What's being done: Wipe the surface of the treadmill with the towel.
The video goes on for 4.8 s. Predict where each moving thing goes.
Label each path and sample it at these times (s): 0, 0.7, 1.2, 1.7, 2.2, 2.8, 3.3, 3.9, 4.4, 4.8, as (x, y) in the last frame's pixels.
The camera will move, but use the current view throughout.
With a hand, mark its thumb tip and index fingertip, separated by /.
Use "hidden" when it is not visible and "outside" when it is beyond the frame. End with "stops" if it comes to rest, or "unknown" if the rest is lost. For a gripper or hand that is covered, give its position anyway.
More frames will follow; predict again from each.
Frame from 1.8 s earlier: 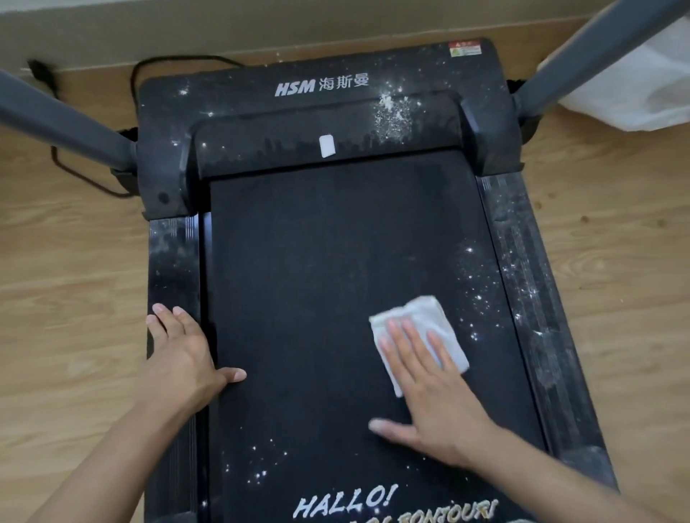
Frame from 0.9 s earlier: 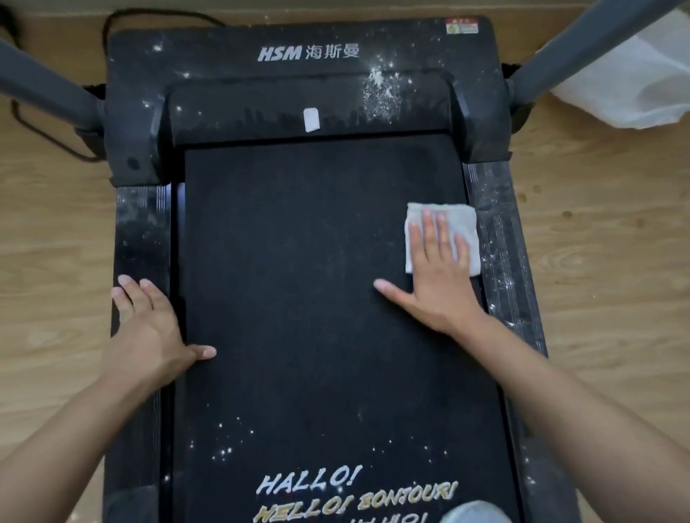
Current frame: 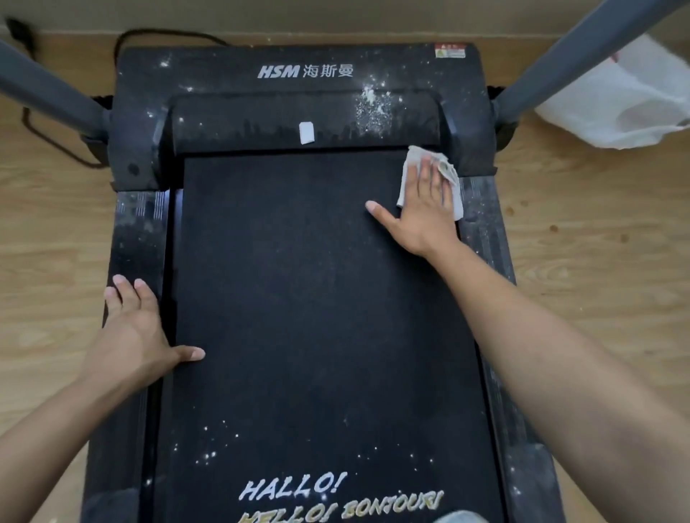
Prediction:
white towel: (430, 182) (426, 181) (420, 342) (427, 337) (426, 110) (424, 170) (271, 175) (426, 169) (197, 205) (434, 213)
left hand: (207, 353)/(129, 282) (208, 353)/(128, 280) (210, 354)/(129, 276) (213, 353)/(130, 275) (217, 348)/(130, 273) (212, 345)/(129, 271) (207, 348)/(131, 267) stops
right hand: (369, 203)/(417, 164) (367, 203)/(410, 162) (407, 336)/(405, 305) (413, 319)/(429, 313) (442, 146)/(438, 131) (357, 184)/(412, 152) (157, 184)/(251, 159) (370, 193)/(417, 158) (142, 281)/(176, 215) (375, 225)/(432, 201)

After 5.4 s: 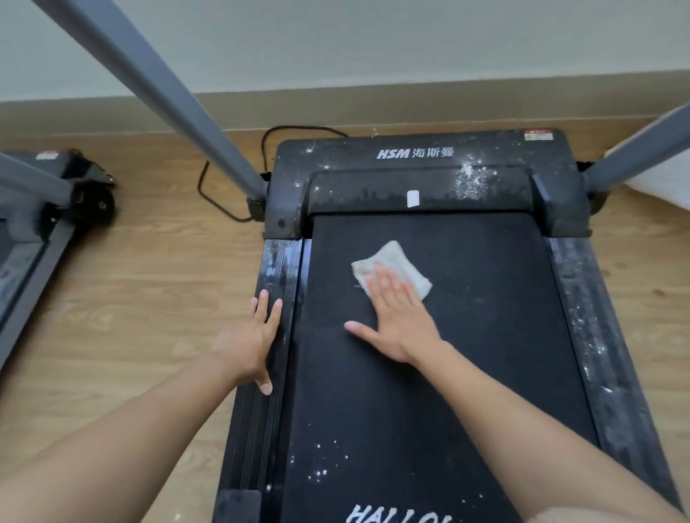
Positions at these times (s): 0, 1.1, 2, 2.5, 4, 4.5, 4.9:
white towel: (391, 274) (545, 316) (471, 341) (407, 349) (570, 423) (567, 408) (578, 424)
left hand: (273, 390)/(279, 292) (281, 399)/(273, 298) (283, 398)/(274, 298) (277, 366)/(272, 297) (364, 344)/(388, 310) (483, 427)/(496, 407) (594, 436)/(557, 410)
right hand: (351, 320)/(373, 271) (491, 349)/(519, 307) (422, 367)/(451, 319) (340, 384)/(387, 328) (512, 433)/(555, 388) (544, 431)/(555, 436) (587, 398)/(591, 408)

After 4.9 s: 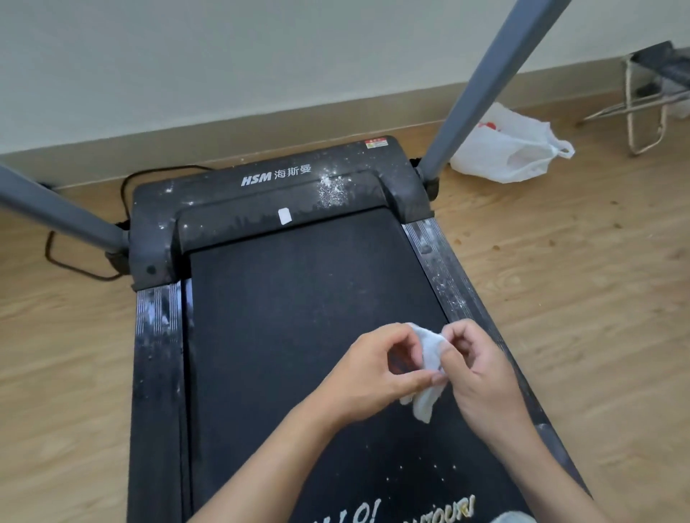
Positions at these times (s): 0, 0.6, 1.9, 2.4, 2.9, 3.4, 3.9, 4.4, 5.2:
white towel: (426, 367) (389, 348) (366, 333) (378, 297) (275, 416) (242, 428) (278, 409) (277, 407) outside
left hand: (444, 372)/(417, 362) (358, 306)/(358, 305) (344, 312)/(340, 314) (349, 284)/(342, 255) (252, 411)/(256, 397) (188, 478)/(155, 372) (191, 481)/(155, 371) (189, 480)/(149, 369) (179, 481)/(153, 369)
right hand: (436, 344)/(440, 351) (397, 303)/(400, 311) (403, 322)/(396, 318) (409, 278)/(421, 254) (313, 385)/(318, 363) (351, 462)/(310, 428) (240, 436)/(245, 390) (238, 449)/(245, 391) outside

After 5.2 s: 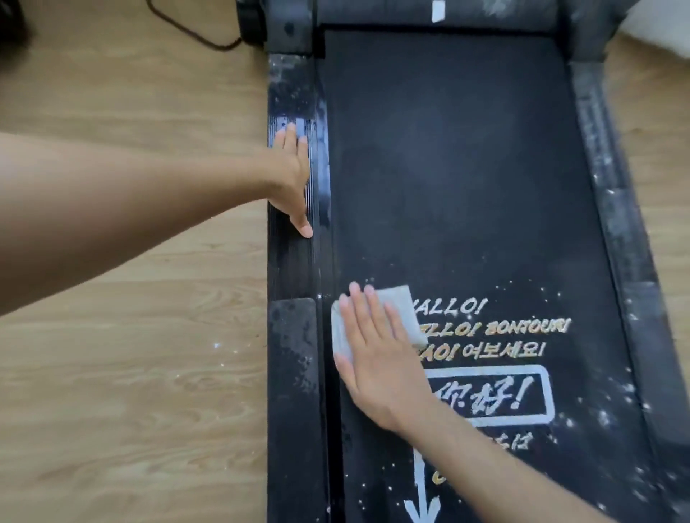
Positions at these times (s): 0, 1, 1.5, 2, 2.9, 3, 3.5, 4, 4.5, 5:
white towel: (376, 324) (377, 246) (414, 405) (460, 239) (511, 395) (510, 304) (556, 354) (541, 363) (559, 363) (604, 361)
left hand: (316, 235)/(299, 127) (308, 283)/(296, 178) (304, 284)/(338, 200) (304, 282)/(345, 196) (427, 350)/(397, 237) (435, 353)/(397, 238) (488, 320)/(437, 236) (538, 332)/(519, 316) (527, 351)/(531, 345) (567, 328)/(578, 315)
right hand: (345, 349)/(354, 298) (344, 241)/(361, 207) (373, 402)/(395, 356) (426, 277)/(429, 216) (461, 408)/(476, 353) (458, 310)/(480, 264) (514, 397)/(543, 340) (569, 359)/(584, 354) (598, 360)/(596, 351) (644, 338)/(653, 319)

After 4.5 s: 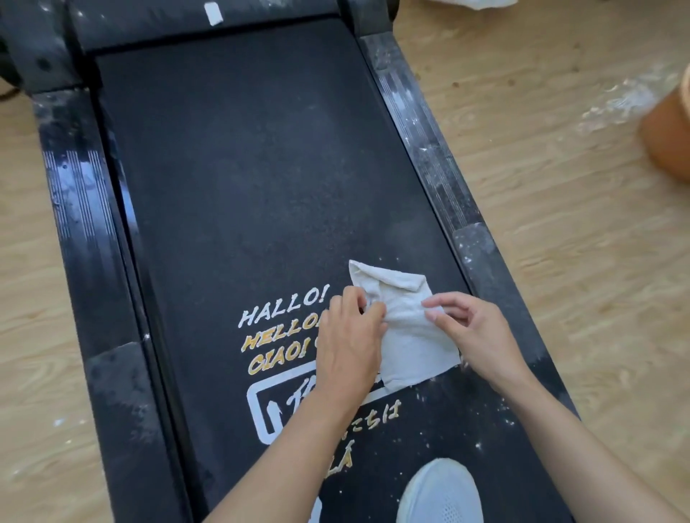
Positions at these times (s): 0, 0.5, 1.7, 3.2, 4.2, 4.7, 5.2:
white towel: (405, 325) (422, 314) (459, 356) (447, 335) (387, 126) (367, 147) (251, 158)
left hand: (376, 322)/(375, 316) (382, 293)/(389, 277) (305, 283)/(282, 229) (176, 293)/(171, 249) (151, 298)/(114, 272) (181, 309)/(109, 268) (203, 325)/(103, 265)
right hand: (429, 312)/(425, 304) (446, 281)/(449, 261) (414, 384)/(423, 332) (406, 369)/(417, 318) (401, 120)/(397, 112) (387, 151)/(379, 135) (188, 186)/(227, 134)

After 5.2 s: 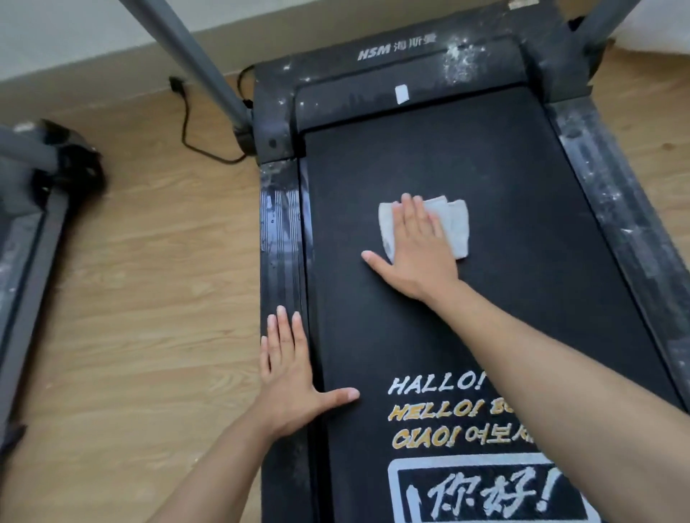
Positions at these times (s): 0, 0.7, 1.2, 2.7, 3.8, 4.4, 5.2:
white towel: (424, 229) (565, 270) (484, 301) (391, 378) (644, 406) (481, 410) (427, 447)
left hand: (363, 388)/(290, 311) (362, 400)/(289, 313) (312, 432)/(292, 311) (315, 423)/(293, 335) (353, 389)/(352, 341) (325, 394)/(349, 347) (325, 391)/(352, 333)
right hand: (366, 250)/(403, 204) (482, 253)/(544, 235) (450, 322)/(454, 278) (369, 420)/(361, 369) (567, 401)/(620, 354) (441, 451)/(444, 386) (398, 503)/(393, 429)

